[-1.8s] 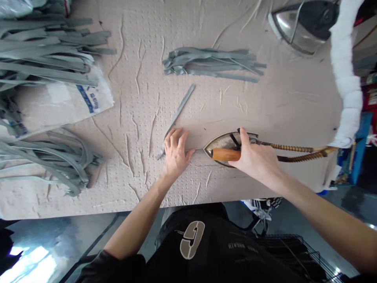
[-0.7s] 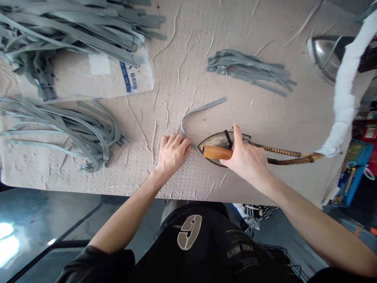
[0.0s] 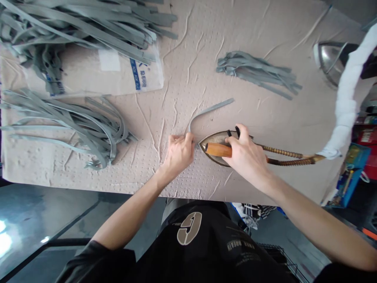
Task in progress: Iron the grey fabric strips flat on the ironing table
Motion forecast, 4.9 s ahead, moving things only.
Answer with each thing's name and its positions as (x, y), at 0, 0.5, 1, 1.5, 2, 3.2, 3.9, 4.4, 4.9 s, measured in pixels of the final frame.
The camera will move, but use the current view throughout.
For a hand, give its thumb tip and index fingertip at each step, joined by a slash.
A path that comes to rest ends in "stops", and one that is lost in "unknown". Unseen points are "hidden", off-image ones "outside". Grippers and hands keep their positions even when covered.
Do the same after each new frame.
steam iron with wooden handle: (223, 148) (220, 148) (215, 148) (215, 145) (266, 157) (266, 165) (252, 158) (232, 153) (223, 152)
single grey fabric strip: (190, 129) (191, 132) (195, 132) (193, 132) (194, 143) (194, 146) (198, 131) (191, 137) (187, 134)
left hand: (191, 144)/(193, 142) (189, 145)/(192, 144) (188, 145)/(191, 143) (184, 144)/(187, 142) (184, 143)/(185, 138) (233, 149)/(230, 151) (205, 147)/(203, 152) (189, 148)/(190, 152) (184, 147)/(185, 153)
right hand: (224, 153)/(228, 142) (226, 155)/(226, 142) (221, 153)/(221, 144) (223, 146)/(222, 141) (271, 159)/(271, 154) (272, 172)/(290, 151) (246, 164)/(266, 140) (227, 161)/(242, 130) (219, 160)/(235, 129)

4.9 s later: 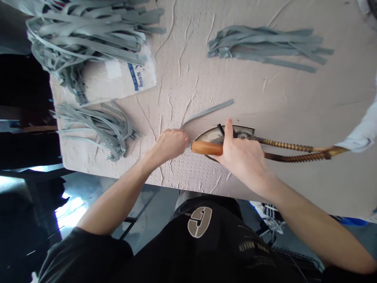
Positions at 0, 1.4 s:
steam iron with wooden handle: (218, 144) (298, 148)
single grey fabric strip: (183, 127) (183, 139)
right hand: (214, 152)/(231, 117) (311, 150)/(315, 134)

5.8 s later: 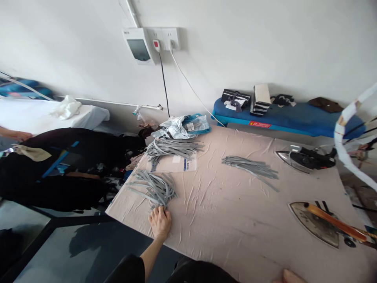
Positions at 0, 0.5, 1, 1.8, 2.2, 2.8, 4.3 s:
single grey fabric strip: hidden hidden hidden hidden (156, 227) (277, 250) (243, 256)
left hand: (165, 211)/(164, 210) (165, 211)/(164, 210) (164, 209)/(164, 210) (166, 209)/(164, 208) (169, 222)/(174, 225) (273, 264)/(266, 269) (256, 278)/(255, 275)

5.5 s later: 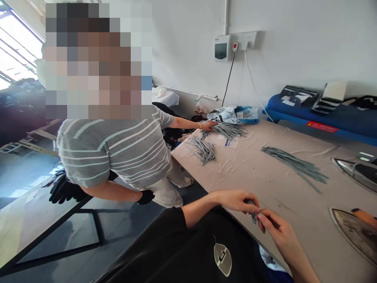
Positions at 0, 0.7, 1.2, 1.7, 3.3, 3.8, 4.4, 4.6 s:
single grey fabric strip: (254, 214) (260, 220) (268, 235) (266, 235) (255, 140) (260, 163) (263, 182) (262, 179)
small curved bunch of grey strips: (203, 149) (203, 149) (207, 151) (208, 157) (228, 164) (228, 165) (227, 172) (227, 172)
left hand: (261, 213)/(258, 213) (221, 167)/(219, 164) (216, 152)/(209, 150) (216, 171)/(213, 168) (224, 181)/(230, 174) (226, 182)/(231, 174) (221, 144)/(221, 135) (217, 133)/(219, 122)
right hand: (258, 214)/(259, 226) (263, 225)/(264, 235) (277, 246)/(279, 260) (273, 237)/(278, 250) (250, 132)/(251, 130) (258, 155)/(259, 153) (259, 180)/(262, 187) (259, 176)/(266, 188)

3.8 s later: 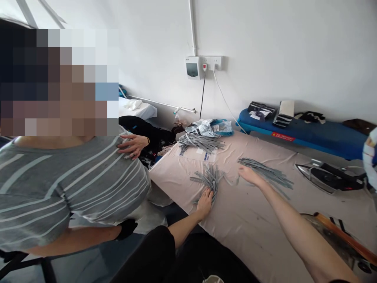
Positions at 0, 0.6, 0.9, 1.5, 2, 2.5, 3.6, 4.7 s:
single grey fabric strip: (237, 179) (242, 195) (241, 192) stops
left hand: (208, 200)/(212, 191) (200, 161)/(199, 151) (196, 148)/(198, 137) (196, 144)/(198, 136) (199, 146)/(199, 141) unknown
right hand: (234, 171)/(235, 169) (238, 194)/(242, 201) (239, 189)/(245, 202) stops

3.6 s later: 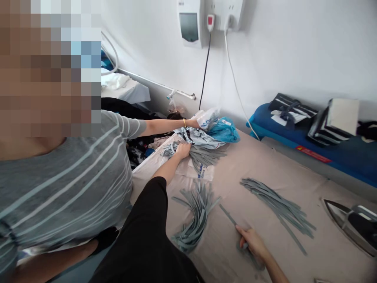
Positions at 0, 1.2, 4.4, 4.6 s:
large bunch of grey strips: (199, 154) (191, 154) hidden (204, 143)
left hand: (191, 152)/(190, 147) (181, 149)/(184, 145) unknown

